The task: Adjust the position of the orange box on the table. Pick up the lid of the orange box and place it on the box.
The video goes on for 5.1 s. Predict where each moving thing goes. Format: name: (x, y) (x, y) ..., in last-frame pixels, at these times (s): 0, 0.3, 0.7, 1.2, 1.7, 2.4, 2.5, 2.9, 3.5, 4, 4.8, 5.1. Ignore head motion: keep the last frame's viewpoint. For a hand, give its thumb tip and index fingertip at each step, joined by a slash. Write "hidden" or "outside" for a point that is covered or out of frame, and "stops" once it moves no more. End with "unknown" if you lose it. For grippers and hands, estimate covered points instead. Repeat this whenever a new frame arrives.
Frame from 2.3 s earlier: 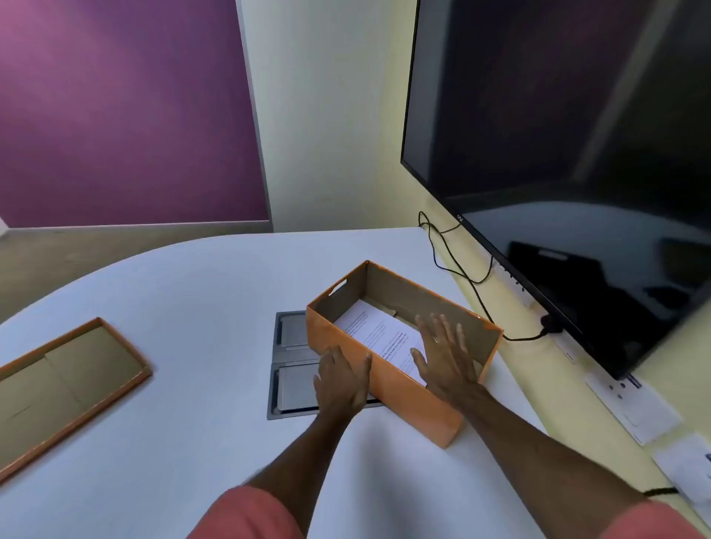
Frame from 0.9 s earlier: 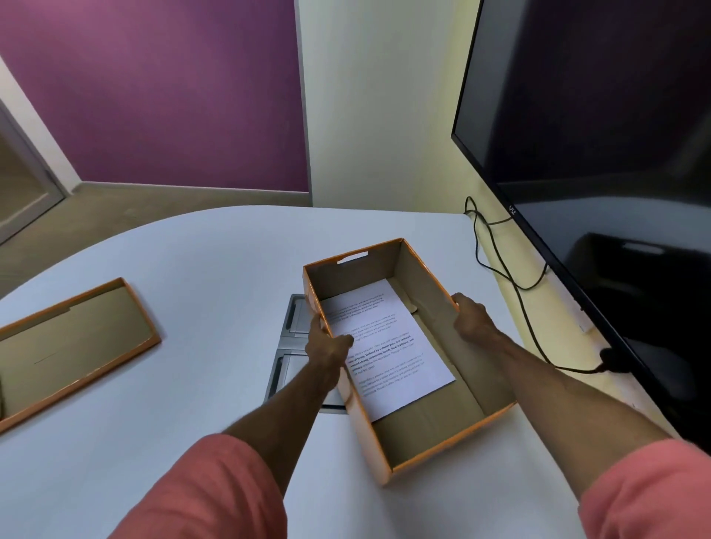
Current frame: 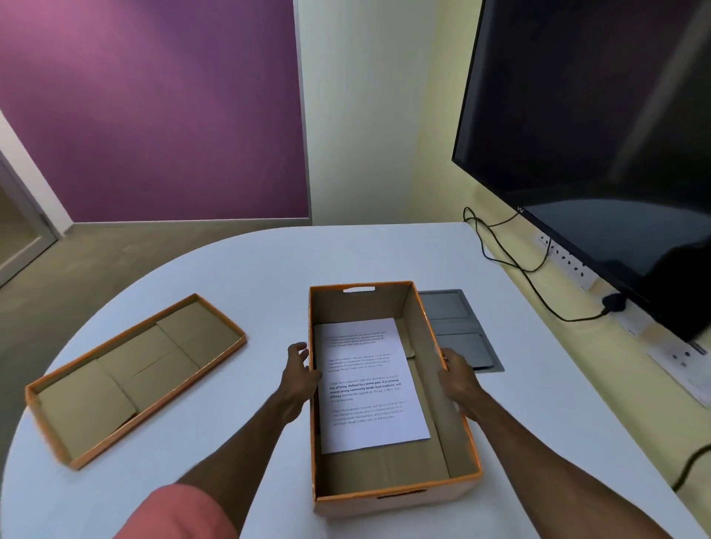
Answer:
orange cardboard box: (387, 395) (386, 426) (392, 444) (387, 441) (385, 394) stops
orange box lid: (136, 376) (136, 376) (136, 376) (136, 376) (136, 376) (136, 376) (136, 376) (136, 376) (161, 383) (173, 385) (183, 380) (185, 366)
left hand: (322, 375)/(306, 345) (320, 401)/(307, 375) (319, 432)/(310, 401) (325, 425)/(307, 398) (293, 393)/(266, 371) (186, 370)/(162, 345) (157, 371)/(137, 346) (96, 365)/(86, 345) (121, 353)/(117, 327) (114, 359)/(104, 341) (120, 354)/(112, 348) (99, 352)/(104, 347)
right hand: (446, 375)/(436, 359) (447, 403)/(441, 381) (454, 426)/(446, 406) (442, 419)/(452, 398) (370, 371)/(387, 351) (212, 361)/(232, 324) (185, 361)/(207, 326) (138, 359)/(166, 334) (182, 372)/(211, 346) (203, 360)/(218, 336) (205, 369)/(220, 360) (215, 353)/(223, 343)

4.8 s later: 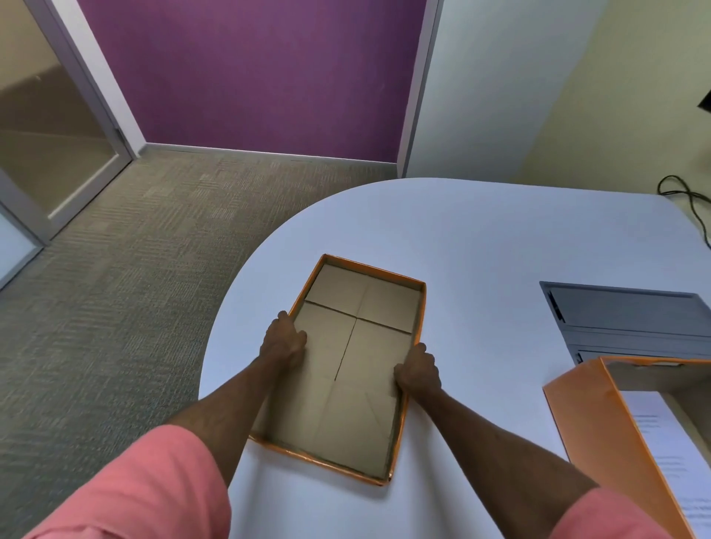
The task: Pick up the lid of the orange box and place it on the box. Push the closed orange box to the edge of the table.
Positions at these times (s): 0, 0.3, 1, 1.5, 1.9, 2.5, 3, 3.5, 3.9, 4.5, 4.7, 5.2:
orange box lid: (344, 361) (352, 348) (552, 309) outside outside outside outside outside outside outside outside outside
left hand: (302, 333)/(286, 321) (285, 330)/(284, 322) (462, 294)/(452, 267) outside/(698, 294) outside outside outside/(705, 285) outside/(672, 282) outside/(707, 318) outside/(660, 395) outside/(652, 406) outside/(663, 425)
right hand: (410, 368)/(418, 355) (430, 352)/(430, 337) (656, 314)/(641, 288) outside outside outside outside outside outside outside outside outside

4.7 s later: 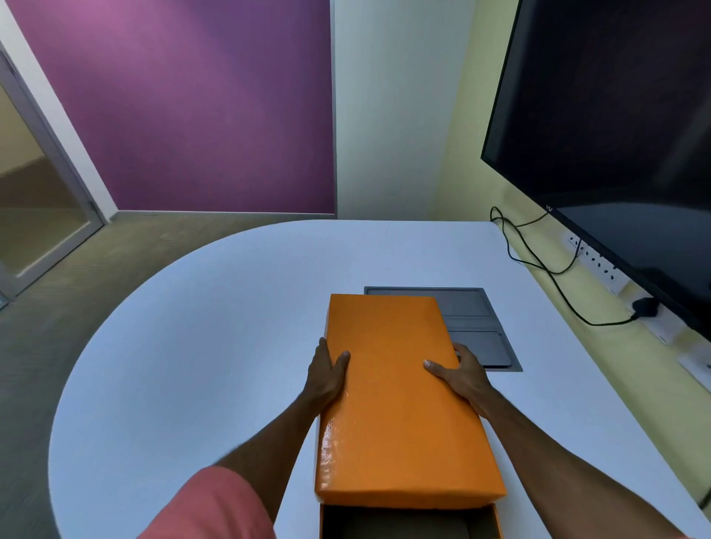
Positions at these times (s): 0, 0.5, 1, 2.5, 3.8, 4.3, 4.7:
orange cardboard box: (409, 522) (409, 522) (409, 522) (409, 522) (409, 522) (409, 522) outside
orange box lid: (398, 395) (398, 405) (401, 421) (392, 432) (400, 426) (398, 427) (392, 437)
left hand: (349, 349)/(325, 336) (354, 363)/(332, 347) (356, 377)/(328, 361) (351, 443)/(319, 428) (368, 377)/(345, 347) (355, 397)/(328, 369) (351, 407)/(322, 378)
right hand: (423, 363)/(447, 345) (425, 373)/(450, 355) (428, 387)/(453, 368) (431, 452)/(472, 418) (393, 373)/(422, 341) (422, 406)/(450, 370) (415, 418)/(448, 380)

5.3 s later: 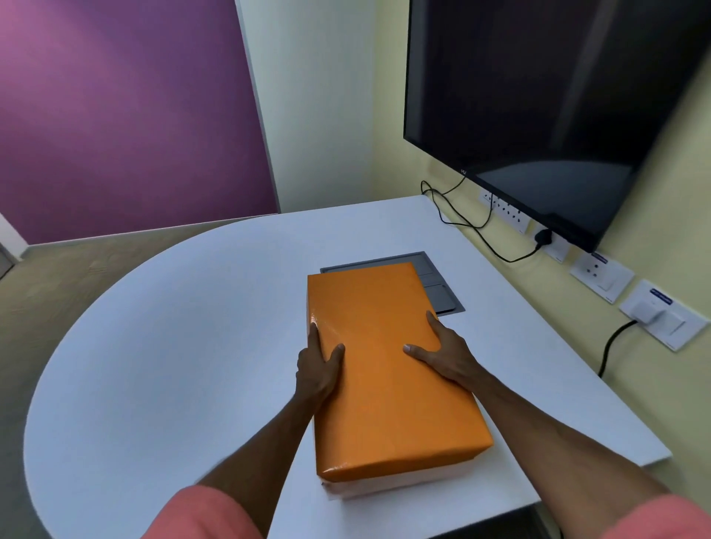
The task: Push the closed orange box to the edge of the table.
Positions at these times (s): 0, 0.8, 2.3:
orange cardboard box: (400, 480) (558, 459) (618, 467)
orange box lid: (384, 365) (517, 355) (572, 361)
left hand: (346, 340)/(315, 323) (482, 334)/(440, 322) (542, 344)/(497, 330)
right hand: (406, 345)/(433, 310) (540, 333)/(547, 302) (592, 342)/(595, 310)

